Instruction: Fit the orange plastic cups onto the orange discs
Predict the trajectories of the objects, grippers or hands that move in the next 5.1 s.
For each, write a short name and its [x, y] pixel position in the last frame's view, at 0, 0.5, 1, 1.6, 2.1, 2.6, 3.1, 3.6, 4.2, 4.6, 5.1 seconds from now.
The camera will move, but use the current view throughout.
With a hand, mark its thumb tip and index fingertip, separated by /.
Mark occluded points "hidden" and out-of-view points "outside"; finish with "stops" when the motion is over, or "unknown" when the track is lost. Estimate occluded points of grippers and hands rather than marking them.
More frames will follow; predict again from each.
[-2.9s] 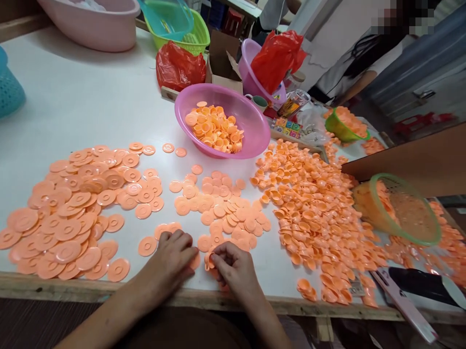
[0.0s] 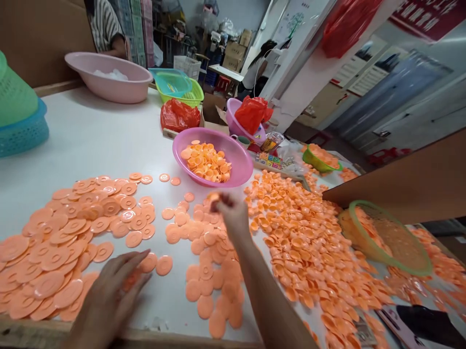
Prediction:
orange plastic cup: hidden [272, 217] [258, 233] [165, 275] [167, 267] hidden hidden hidden hidden hidden hidden
orange plastic disc: [164, 265] [189, 261] [177, 268] [159, 279] [165, 269] hidden hidden hidden hidden hidden hidden
orange plastic cup: hidden hidden hidden hidden hidden hidden hidden [265, 248] [178, 273] [173, 278] [173, 269]
orange plastic disc: hidden hidden hidden hidden hidden hidden [153, 261] [171, 275] [171, 276] [172, 280] [173, 272]
left hand: [150, 279]/[154, 257] [178, 278]/[192, 265] unknown
right hand: [215, 202]/[214, 198] [268, 221]/[266, 223] [262, 232]/[258, 234] [175, 270]/[172, 280] [171, 268]/[171, 282] [215, 182]/[215, 183] [268, 253]/[264, 246] [262, 246]/[268, 244] [177, 274]/[175, 272] [180, 273]/[179, 278] [177, 273]/[174, 280]

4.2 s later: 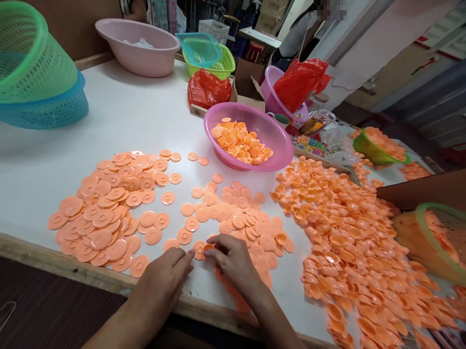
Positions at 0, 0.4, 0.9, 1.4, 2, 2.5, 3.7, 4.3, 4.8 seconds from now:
orange plastic cup: [209, 249] [203, 253] [203, 245] [227, 205] hidden hidden hidden hidden hidden
orange plastic disc: [199, 250] [201, 254] [201, 247] [221, 204] hidden hidden hidden hidden hidden
orange plastic cup: [281, 238] [281, 238] [281, 238] [288, 241] [233, 239] [200, 253] [210, 197] hidden hidden
orange plastic disc: hidden hidden hidden hidden [187, 241] [192, 250] [207, 197] hidden hidden
orange plastic disc: [191, 224] [191, 224] [191, 224] [191, 224] [191, 224] [191, 224] [191, 224] [194, 235] [200, 250]
left hand: [186, 264]/[197, 253] [197, 251]/[202, 256] [201, 248]/[196, 257] [227, 202]/[223, 208] [184, 244]/[190, 241] [189, 252]/[192, 248] [207, 196]/[200, 198] [192, 239]/[196, 236] [196, 251]/[198, 245]
right hand: [208, 250]/[206, 248] [210, 250]/[209, 254] [207, 249]/[204, 255] [288, 232]/[281, 224] [237, 237]/[234, 241] [205, 248]/[202, 252] [299, 253]/[290, 248] [308, 261]/[309, 261] [307, 265]/[312, 266]

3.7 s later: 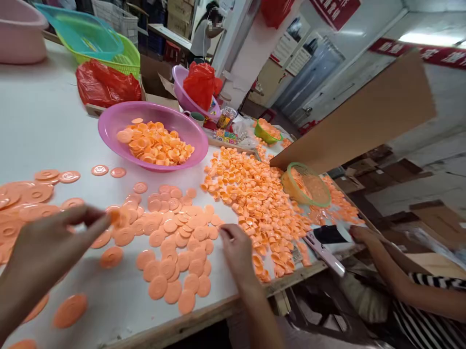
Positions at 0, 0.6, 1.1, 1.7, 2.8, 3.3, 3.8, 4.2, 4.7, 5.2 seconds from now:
orange plastic cup: hidden [238, 244] [238, 247] [154, 264] [123, 265] [111, 133] hidden hidden hidden hidden
orange plastic disc: [111, 257] [117, 265] [128, 278] [126, 276] [123, 266] [112, 135] hidden hidden hidden hidden
orange plastic cup: hidden hidden hidden hidden hidden hidden [233, 248] [231, 246] [233, 246] [125, 273]
left hand: [111, 216]/[106, 221] [108, 273]/[117, 266] [117, 284]/[122, 274] [118, 282]/[121, 273] [117, 276]/[115, 289] [104, 143]/[104, 143] [130, 261]/[124, 228] [86, 267]/[101, 251] [111, 281]/[120, 267] [116, 280]/[121, 280]
right hand: [221, 231]/[216, 231] [233, 234]/[235, 233] [233, 237]/[237, 236] [156, 257]/[153, 258] [128, 272]/[126, 278] [229, 243]/[227, 239] [242, 245]/[240, 242] [234, 239]/[233, 239] [234, 241]/[234, 241] [133, 267]/[128, 277]

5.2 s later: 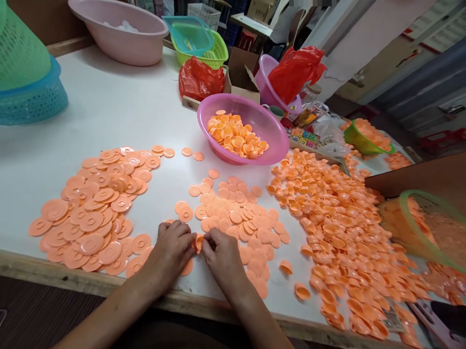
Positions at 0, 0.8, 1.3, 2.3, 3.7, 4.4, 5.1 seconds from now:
orange plastic cup: [200, 242] [199, 236] [231, 159] hidden hidden hidden hidden
orange plastic disc: [197, 244] [197, 237] [230, 159] hidden hidden hidden hidden
orange plastic cup: [285, 268] [285, 268] [288, 269] [224, 233] [201, 216] hidden hidden
orange plastic disc: [185, 213] [185, 213] [185, 213] [195, 231] [198, 218] hidden hidden
orange plastic cup: [301, 292] [301, 292] [301, 292] [301, 292] [301, 292] [289, 278] [244, 249]
left hand: [193, 245]/[196, 246] [194, 237]/[192, 248] [228, 157]/[224, 160] [187, 232]/[199, 229] [203, 209]/[201, 213] [183, 232]/[188, 233] [191, 235]/[195, 232]
right hand: [207, 241]/[203, 247] [202, 240]/[200, 252] [295, 270]/[289, 264] [228, 232]/[222, 232] [234, 233]/[228, 236] [296, 276]/[291, 273] [250, 246]/[244, 245]

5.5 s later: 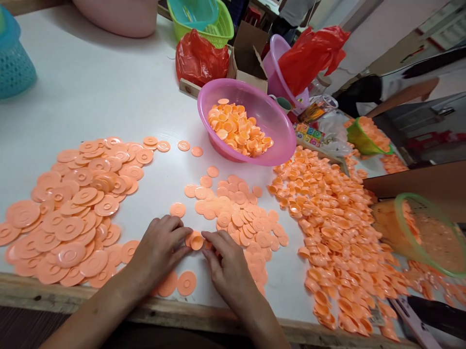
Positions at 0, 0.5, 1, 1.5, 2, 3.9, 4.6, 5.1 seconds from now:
orange plastic cup: [197, 241] [196, 234] [196, 230] [241, 182] hidden hidden hidden hidden
orange plastic disc: [192, 240] [194, 235] [193, 232] [229, 180] hidden hidden hidden hidden
orange plastic cup: hidden hidden hidden hidden [308, 280] [214, 245] [229, 273] [253, 145]
orange plastic disc: hidden hidden hidden hidden hidden [212, 242] [226, 275] [250, 147]
left hand: [192, 243]/[193, 236] [194, 241]/[192, 238] [195, 235]/[186, 243] [235, 179]/[225, 176] [158, 231]/[161, 220] [220, 254]/[219, 239] [226, 277]/[234, 268] [265, 152]/[238, 136]
right hand: [208, 247]/[198, 234] [201, 238]/[202, 246] [197, 237]/[197, 242] [285, 250]/[277, 242] [309, 279]/[309, 281] [214, 262]/[207, 256] [231, 277]/[223, 271] [289, 253]/[283, 240]

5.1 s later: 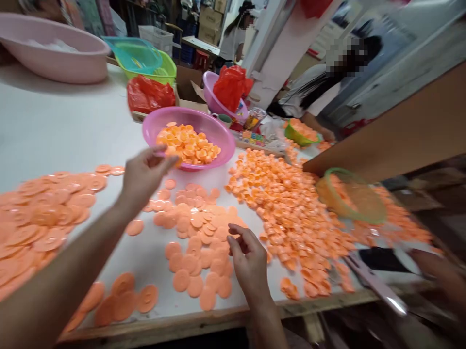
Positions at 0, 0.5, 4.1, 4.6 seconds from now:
left hand: [175, 158]/[164, 150] [108, 293]/[120, 283] unknown
right hand: [229, 236]/[225, 228] [258, 248]/[260, 249] unknown

